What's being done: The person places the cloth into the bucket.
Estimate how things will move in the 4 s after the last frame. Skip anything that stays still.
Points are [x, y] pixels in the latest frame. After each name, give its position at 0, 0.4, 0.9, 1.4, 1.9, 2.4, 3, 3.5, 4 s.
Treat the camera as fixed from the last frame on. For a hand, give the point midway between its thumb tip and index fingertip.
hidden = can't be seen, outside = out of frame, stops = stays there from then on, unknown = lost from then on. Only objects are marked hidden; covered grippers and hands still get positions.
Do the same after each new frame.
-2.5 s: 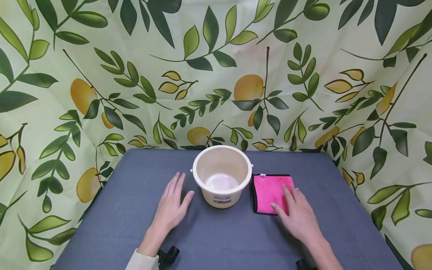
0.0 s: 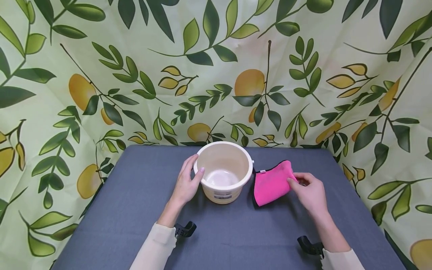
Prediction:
pink cloth with black trim: [273, 184] [272, 177] [272, 167] [267, 153] [253, 142] [236, 144] [224, 163] [222, 170] [221, 170]
right hand: [294, 178] [290, 164] [290, 151] [287, 132] [271, 117] [251, 121] [231, 150] [229, 161] [237, 155]

